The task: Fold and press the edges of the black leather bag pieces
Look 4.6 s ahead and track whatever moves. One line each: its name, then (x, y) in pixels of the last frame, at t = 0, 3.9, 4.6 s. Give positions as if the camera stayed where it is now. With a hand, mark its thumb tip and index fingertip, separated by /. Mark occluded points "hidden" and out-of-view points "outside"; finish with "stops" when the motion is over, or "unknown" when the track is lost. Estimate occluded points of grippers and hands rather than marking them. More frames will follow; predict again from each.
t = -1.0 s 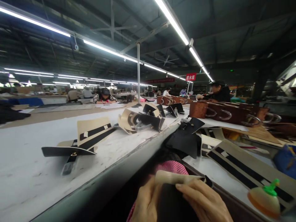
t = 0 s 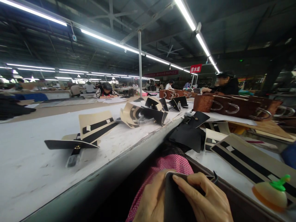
black leather bag piece with beige lining: (177, 197) (175, 195) (171, 188)
right hand: (186, 185)/(174, 177) (187, 171)/(183, 175) (184, 178)/(177, 171)

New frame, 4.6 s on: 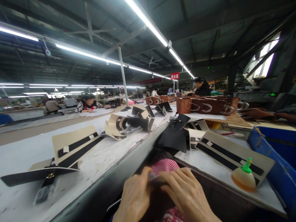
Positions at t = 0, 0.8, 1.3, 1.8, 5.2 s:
black leather bag piece with beige lining: (157, 196) (167, 197) (169, 196) (169, 194) (165, 204)
left hand: (147, 182)/(152, 173) (147, 199)/(157, 181) (150, 195)/(158, 189) (157, 180)/(158, 196) (168, 204)/(166, 210)
right hand: (165, 183)/(160, 177) (187, 168)/(191, 175) (187, 167)/(190, 170) (180, 174)/(185, 180) (173, 187)/(186, 195)

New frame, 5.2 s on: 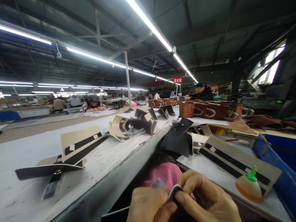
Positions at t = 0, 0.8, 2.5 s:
black leather bag piece with beige lining: (170, 205) (170, 199) (156, 196)
left hand: (173, 204)/(171, 212) (164, 183)/(162, 195) unknown
right hand: (178, 189)/(191, 197) (165, 180)/(157, 167) (167, 188)/(170, 179)

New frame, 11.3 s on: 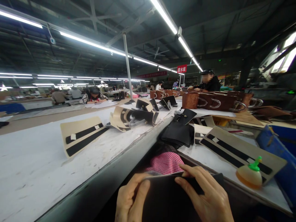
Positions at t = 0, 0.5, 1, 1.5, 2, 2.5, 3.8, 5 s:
black leather bag piece with beige lining: (167, 199) (165, 203) (163, 201) (171, 195) (169, 183) (182, 184) (189, 186) (188, 186)
right hand: (179, 176)/(178, 166) (179, 177)/(175, 173) (177, 175)/(173, 177) (170, 171)/(168, 176) (188, 176)/(188, 171) (203, 167)/(196, 164) unknown

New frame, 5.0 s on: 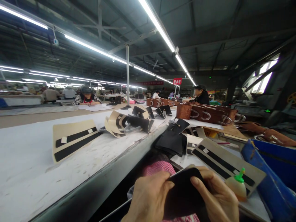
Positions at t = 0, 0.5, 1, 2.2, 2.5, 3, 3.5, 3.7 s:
black leather bag piece with beige lining: (179, 194) (182, 198) (180, 200) (162, 191) (159, 189) (163, 194) (154, 194) (155, 196)
left hand: (167, 179)/(170, 189) (162, 192)/(164, 201) (171, 185)/(170, 197) (149, 177)/(149, 163) (138, 165)/(141, 167) (142, 169)/(141, 173) (147, 170)/(146, 180) (151, 171)/(150, 183)
right hand: (191, 176)/(193, 182) (194, 179)/(196, 190) (187, 185)/(193, 193) (173, 173)/(173, 176) (184, 184)/(183, 180) (186, 185)/(188, 188) (163, 179)/(167, 188) (157, 184)/(159, 182)

